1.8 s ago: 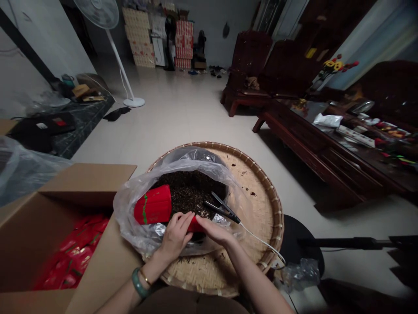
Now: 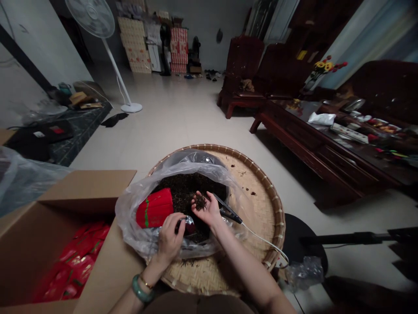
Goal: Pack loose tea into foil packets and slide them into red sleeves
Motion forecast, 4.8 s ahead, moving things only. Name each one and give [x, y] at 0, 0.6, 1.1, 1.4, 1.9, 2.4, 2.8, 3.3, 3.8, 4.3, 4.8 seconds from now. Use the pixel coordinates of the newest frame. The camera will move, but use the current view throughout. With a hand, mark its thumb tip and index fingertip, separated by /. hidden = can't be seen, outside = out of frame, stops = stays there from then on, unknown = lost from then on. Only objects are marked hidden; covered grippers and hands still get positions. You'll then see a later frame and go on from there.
red foil-lined tea sleeve: [184, 224] [189, 227] [192, 219] [195, 223] [200, 222] [201, 222] [202, 221] [189, 213] [190, 215] [190, 216] [191, 212]
left hand: [182, 221]/[186, 217] [183, 219]/[185, 213] [186, 211]/[192, 199] [190, 212]/[194, 199] [196, 211]/[199, 199] [196, 211]/[201, 200] [198, 211]/[203, 201] [186, 204]/[188, 192] [184, 206]/[190, 207] [184, 207]/[191, 205] [185, 206]/[192, 203]
right hand: [205, 193]/[199, 193] [203, 200]/[198, 201] [202, 199]/[194, 206] [204, 204]/[199, 208] [207, 202]/[202, 205] [206, 205]/[205, 207] [205, 207]/[202, 206] [209, 213]/[205, 211] [205, 224]/[202, 223] [203, 214]/[206, 212] [196, 204]/[193, 205]

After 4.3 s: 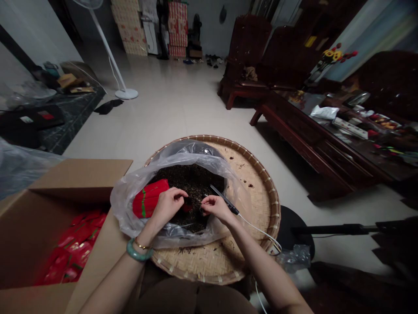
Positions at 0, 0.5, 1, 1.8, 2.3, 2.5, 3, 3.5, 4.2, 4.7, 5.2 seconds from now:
red foil-lined tea sleeve: [187, 208] [189, 203] [188, 202] [188, 200] [186, 203] [188, 205] [187, 206] [189, 205] [194, 206] [190, 216] [195, 208]
left hand: [181, 198]/[188, 197] [182, 198]/[190, 194] [181, 198]/[189, 193] [184, 200]/[189, 191] [187, 210]/[191, 193] [191, 209]/[195, 202] [192, 209]/[194, 206] [191, 207]/[191, 203] [189, 206]/[189, 207] [193, 204]/[191, 203] [199, 222]/[197, 215]
right hand: [200, 205]/[204, 204] [194, 196]/[190, 197] [197, 205]/[186, 196] [194, 202]/[186, 198] [194, 208]/[188, 208] [199, 207]/[192, 207] [192, 205]/[187, 202] [193, 203]/[192, 203] [198, 205]/[196, 208] [197, 209]/[197, 212] [199, 202]/[204, 206]

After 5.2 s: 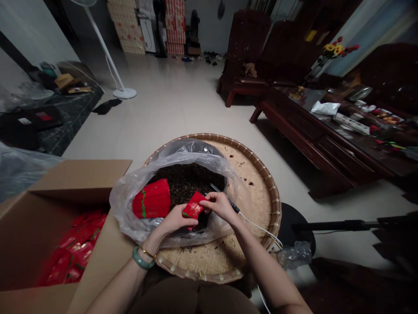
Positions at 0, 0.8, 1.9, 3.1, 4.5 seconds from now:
red foil-lined tea sleeve: [194, 208] [197, 213] [194, 219] [192, 229] [189, 239]
left hand: [199, 222]/[197, 214] [200, 227]/[200, 218] [204, 220]/[201, 214] [203, 226]/[200, 220] [190, 232]/[194, 222]
right hand: [198, 202]/[204, 205] [193, 200]/[202, 206] [197, 203]/[202, 208] [198, 217]/[198, 217] [192, 233]/[192, 228]

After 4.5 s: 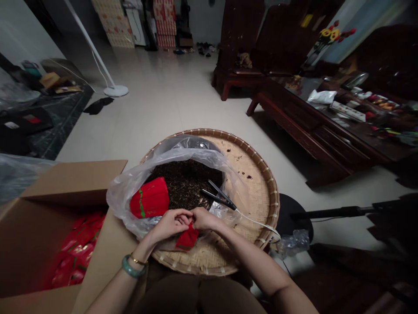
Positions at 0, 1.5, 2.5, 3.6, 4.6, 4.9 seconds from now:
red foil-lined tea sleeve: [188, 235] [190, 222] [192, 213] stops
black handheld heat sealer: [221, 196] [221, 196] [221, 196] [216, 192] [205, 200] [205, 200]
left hand: [189, 228]/[193, 218] [187, 219]/[184, 222] [195, 218]/[192, 213] [200, 219]/[197, 212] [201, 221]/[197, 215] [201, 221]/[198, 216]
right hand: [192, 229]/[191, 225] [195, 224]/[193, 220] [201, 202]/[200, 197] [213, 197]/[214, 184] [205, 207]/[199, 197] [204, 207]/[199, 197]

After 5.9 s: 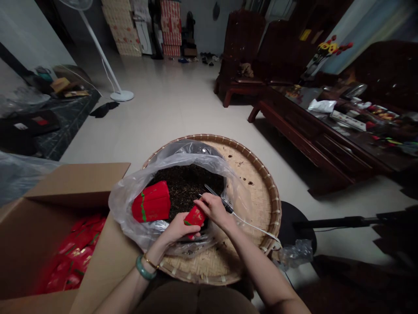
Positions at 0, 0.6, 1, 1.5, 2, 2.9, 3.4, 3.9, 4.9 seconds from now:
red foil-lined tea sleeve: [195, 219] [190, 208] [191, 211] [192, 208] [194, 214] [38, 286] hidden hidden hidden
black handheld heat sealer: [221, 200] [214, 190] [204, 199] [212, 192] [219, 199] stops
left hand: [203, 228]/[200, 223] [197, 217]/[194, 213] [198, 218]/[196, 214] [197, 218]/[195, 215] [201, 224]/[197, 219] [194, 231]/[197, 220] [190, 240]/[195, 220] unknown
right hand: [194, 201]/[197, 207] [212, 197]/[214, 185] [203, 203]/[200, 198] [211, 198]/[210, 190] [198, 197]/[199, 203] [173, 208]/[172, 205] [163, 215]/[163, 210] [168, 211]/[166, 207] [163, 212]/[162, 207]

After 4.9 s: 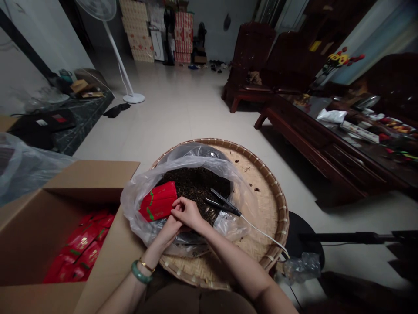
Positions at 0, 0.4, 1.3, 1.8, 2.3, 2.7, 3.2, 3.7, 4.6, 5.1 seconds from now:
red foil-lined tea sleeve: [159, 203] [156, 205] [199, 212] [199, 217] [200, 219] [199, 214] [191, 210] [188, 212] stops
left hand: [191, 217]/[188, 200] [188, 215]/[186, 204] [191, 211]/[195, 210] [192, 217]/[195, 214] [188, 215]/[191, 212] [197, 222]/[196, 205] [194, 215]/[192, 204] [192, 217]/[188, 205] [191, 218]/[184, 199] [191, 218]/[181, 198]
right hand: [172, 211]/[171, 206] [168, 213]/[168, 210] [207, 210]/[210, 215] [204, 216]/[202, 214] [204, 220]/[197, 219] [205, 211]/[196, 216] [211, 198]/[204, 201] [192, 194]/[188, 192] [195, 188]/[194, 188] [203, 186]/[196, 186]

